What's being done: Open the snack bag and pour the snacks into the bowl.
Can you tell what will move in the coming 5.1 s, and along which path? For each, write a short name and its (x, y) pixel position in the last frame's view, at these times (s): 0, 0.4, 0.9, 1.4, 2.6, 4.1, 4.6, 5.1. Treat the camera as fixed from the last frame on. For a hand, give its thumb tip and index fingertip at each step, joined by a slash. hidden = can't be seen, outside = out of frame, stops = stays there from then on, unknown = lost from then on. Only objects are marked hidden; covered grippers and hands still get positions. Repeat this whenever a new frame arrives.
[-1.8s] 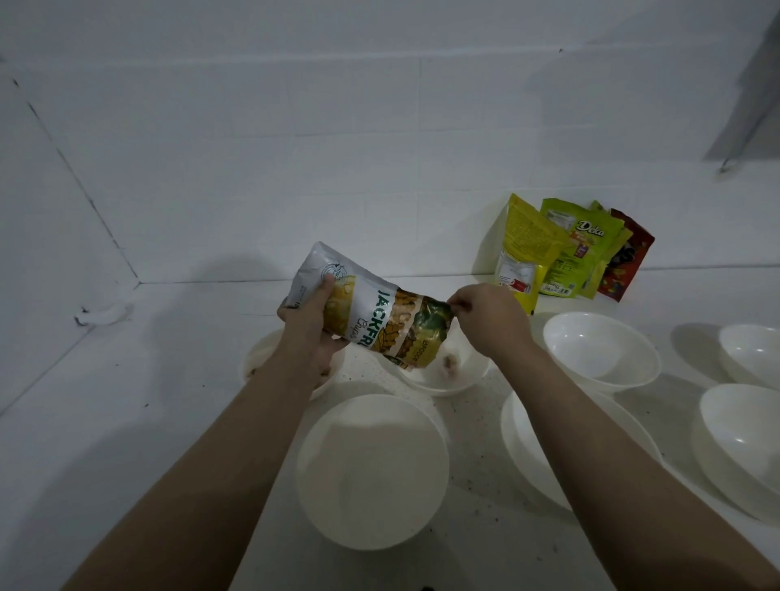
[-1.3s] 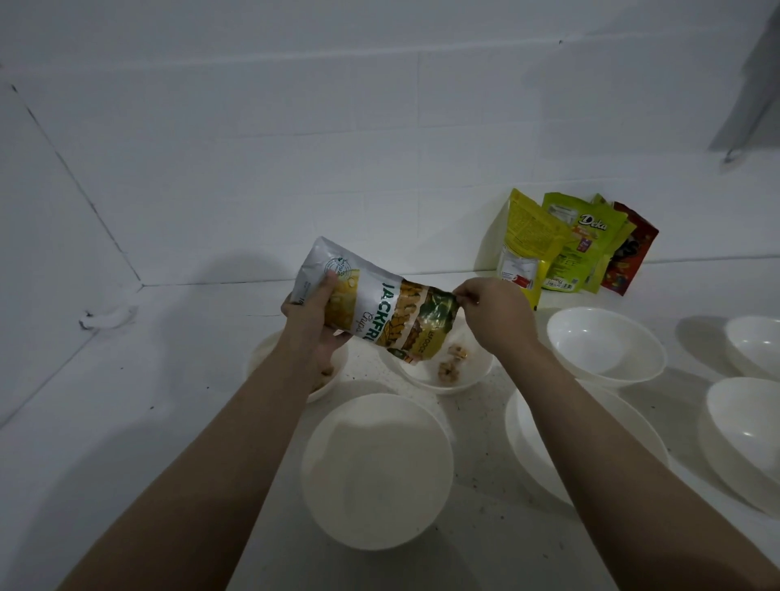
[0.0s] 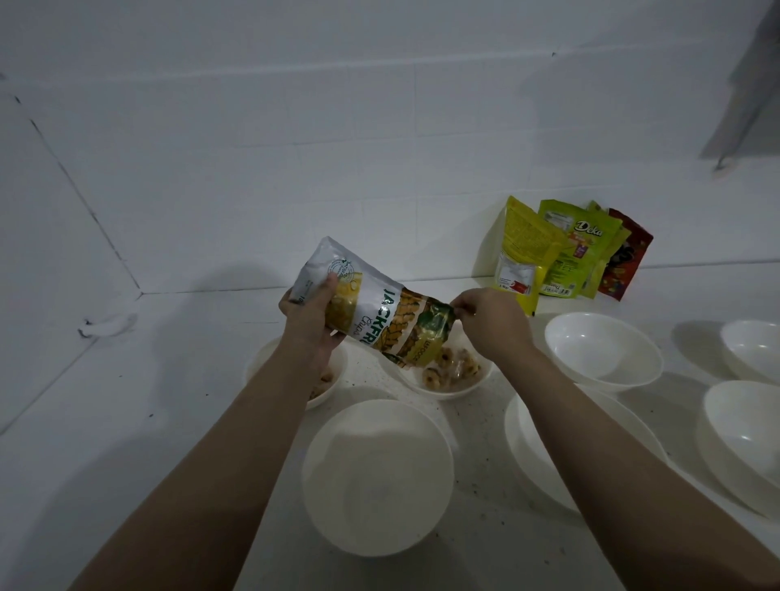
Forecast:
jackfruit chips bag: (372, 307) (371, 301) (368, 297) (374, 297) (405, 289) (435, 278) (442, 292) (436, 284)
left hand: (339, 279)/(313, 287) (338, 271)/(312, 278) (332, 272)/(308, 275) (330, 270)/(312, 271) (369, 261)/(376, 262) (415, 247)/(415, 235) (415, 251)/(414, 236) (402, 239)/(408, 235)
right hand: (465, 303)/(453, 304) (464, 296)/(451, 298) (461, 297)/(451, 301) (468, 302)/(456, 304) (464, 307)/(450, 293) (487, 228)/(468, 221) (474, 238)/(471, 226) (471, 238)/(465, 230)

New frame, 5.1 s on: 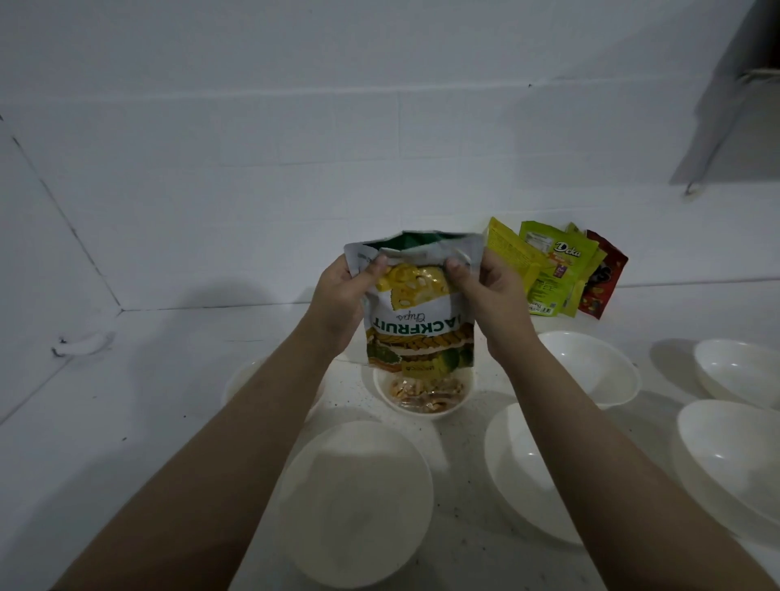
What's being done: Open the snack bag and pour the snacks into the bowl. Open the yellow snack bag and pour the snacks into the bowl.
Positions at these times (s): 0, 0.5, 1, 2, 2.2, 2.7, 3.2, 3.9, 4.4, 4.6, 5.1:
jackfruit chips bag: (417, 306) (384, 279) (353, 296) outside outside outside outside hidden hidden hidden hidden
left hand: (383, 261)/(390, 256) (339, 232)/(343, 233) (287, 292)/(296, 296) outside outside outside outside outside outside (741, 384)/outside (455, 254)/(463, 230)
right hand: (450, 261)/(444, 253) (437, 320)/(437, 316) (410, 319)/(402, 314) outside outside outside outside outside outside outside (550, 214)/(544, 206)

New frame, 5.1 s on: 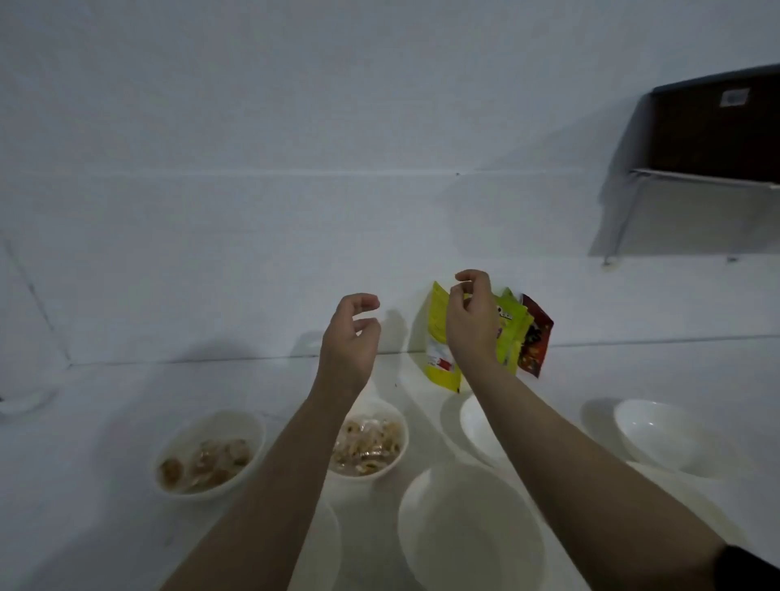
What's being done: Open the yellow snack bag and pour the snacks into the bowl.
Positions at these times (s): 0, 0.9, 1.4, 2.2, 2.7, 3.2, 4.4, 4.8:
yellow snack bag: (441, 340) (440, 330) (473, 301) outside outside outside outside outside
left hand: (371, 323)/(378, 303) (375, 298)/(381, 286) (422, 295)/(427, 286) outside outside outside outside outside
right hand: (460, 288)/(455, 281) (452, 290)/(451, 301) (492, 259)/(500, 284) outside outside outside outside outside

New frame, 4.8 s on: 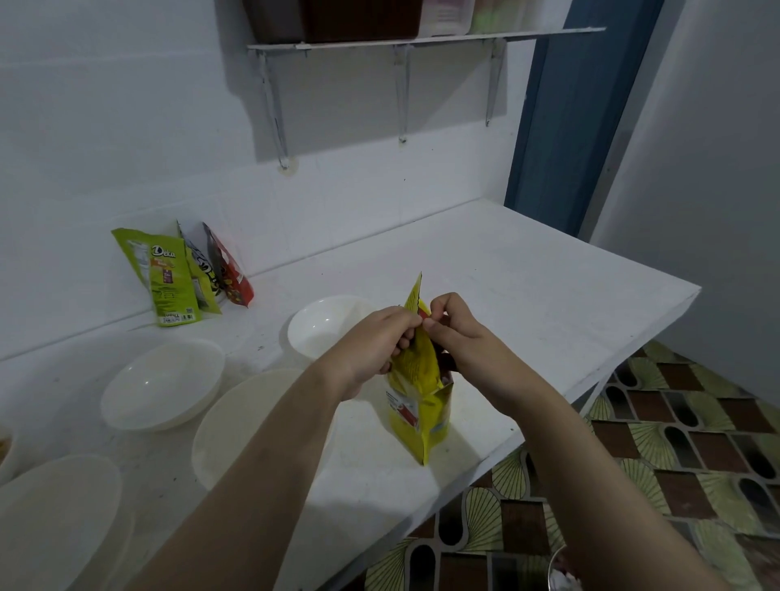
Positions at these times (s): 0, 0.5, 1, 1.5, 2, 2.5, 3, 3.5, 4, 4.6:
yellow snack bag: (419, 377) (420, 378) (419, 378) (419, 382) (419, 385) (426, 372) (421, 375) (422, 332) (417, 285) (259, 265)
left hand: (418, 317)/(410, 335) (413, 317)/(409, 336) (410, 319)/(409, 336) (419, 327)/(425, 342) (423, 336)/(423, 350) (387, 327)/(388, 328) (409, 316)/(406, 333) (377, 292)/(378, 316) (382, 326)/(392, 332) (218, 302)/(242, 292)
right hand: (426, 319)/(433, 325) (427, 327)/(433, 330) (423, 321)/(433, 327) (424, 338)/(430, 326) (430, 348)/(423, 368) (436, 324)/(457, 345) (437, 329)/(451, 348) (459, 280)/(465, 309) (472, 246)/(469, 279) (285, 222)/(318, 279)

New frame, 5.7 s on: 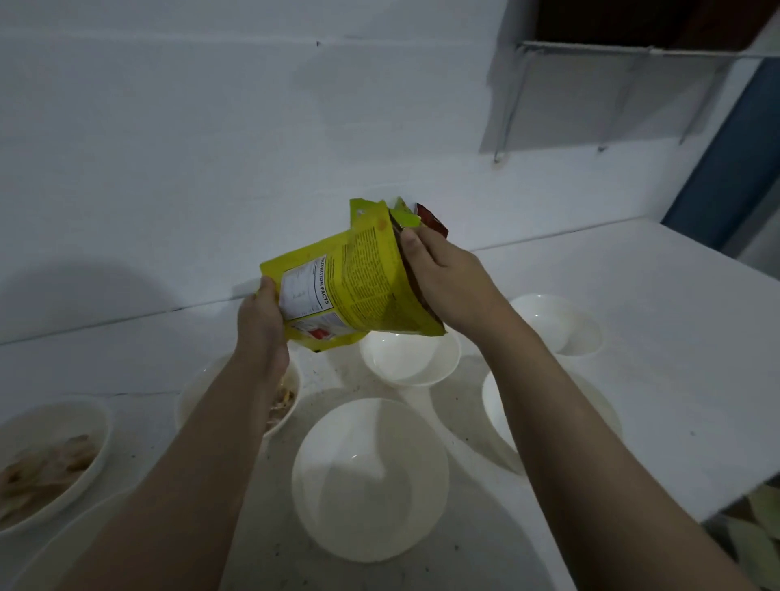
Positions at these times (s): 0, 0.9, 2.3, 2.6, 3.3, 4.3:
yellow snack bag: (351, 280) (320, 296) (346, 288) (346, 284) stops
left hand: (268, 277)/(288, 280) (246, 268)/(256, 287) (276, 240)/(279, 261) (278, 236)/(281, 255) stops
right hand: (406, 227)/(392, 247) (390, 256)/(388, 262) (427, 285)/(421, 287) (428, 284)/(422, 286) (437, 280)/(426, 283) (439, 270)/(429, 275)

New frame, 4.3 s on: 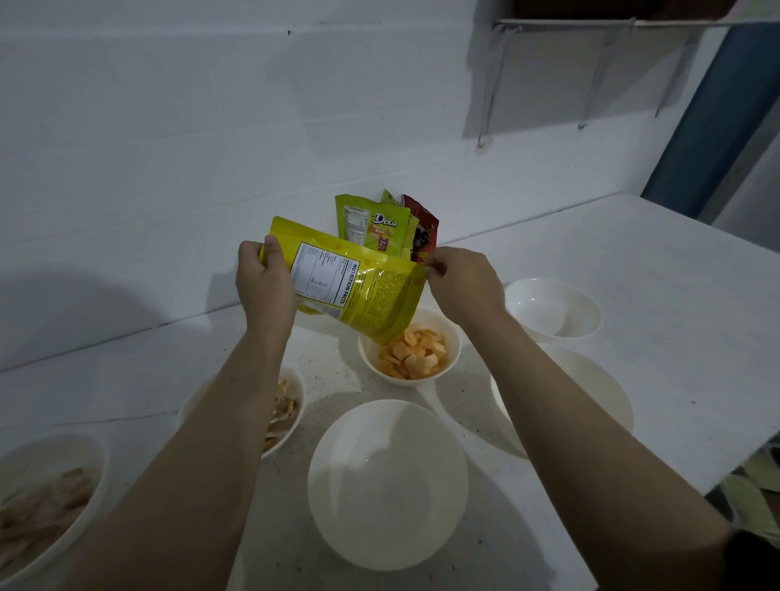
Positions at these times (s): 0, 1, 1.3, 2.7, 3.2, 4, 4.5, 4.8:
yellow snack bag: (346, 280) (338, 280) (338, 281) (317, 277) (324, 286) (355, 267) (462, 252) (515, 250)
left hand: (267, 239)/(274, 258) (257, 235)/(263, 257) (258, 234)/(264, 256) (225, 249)/(239, 271) (235, 255)/(246, 274) (257, 251)/(276, 274) (375, 238)/(395, 257) (437, 229)/(446, 244)
right hand: (436, 262)/(426, 269) (432, 263)/(423, 271) (430, 263)/(425, 273) (408, 237)/(400, 242) (414, 256)/(404, 263) (442, 211)/(429, 211) (548, 198)/(531, 196) (602, 206)/(585, 207)

